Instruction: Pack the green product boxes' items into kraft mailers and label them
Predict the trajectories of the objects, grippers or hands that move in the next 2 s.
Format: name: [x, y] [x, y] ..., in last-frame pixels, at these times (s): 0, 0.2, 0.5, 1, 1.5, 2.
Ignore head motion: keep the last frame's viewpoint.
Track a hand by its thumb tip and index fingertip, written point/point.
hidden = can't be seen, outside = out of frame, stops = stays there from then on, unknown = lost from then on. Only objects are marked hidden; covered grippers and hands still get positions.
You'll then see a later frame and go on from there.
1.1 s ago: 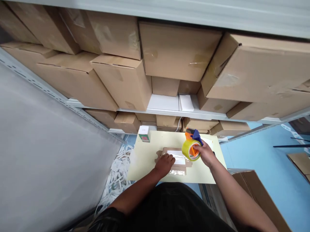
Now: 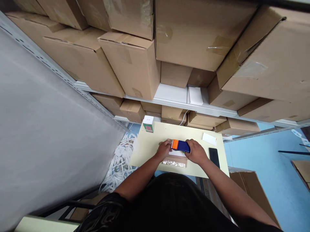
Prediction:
left hand: [171, 144]/[172, 147] [170, 144]/[169, 146] [163, 144]/[162, 146] [163, 146]/[164, 149] [170, 160]/[170, 140] [173, 158]/[173, 140]
right hand: [187, 151]/[185, 142] [189, 152]/[188, 143] [189, 154]/[187, 143] [181, 153]/[179, 143] [183, 153]/[181, 143] [184, 152]/[181, 140]

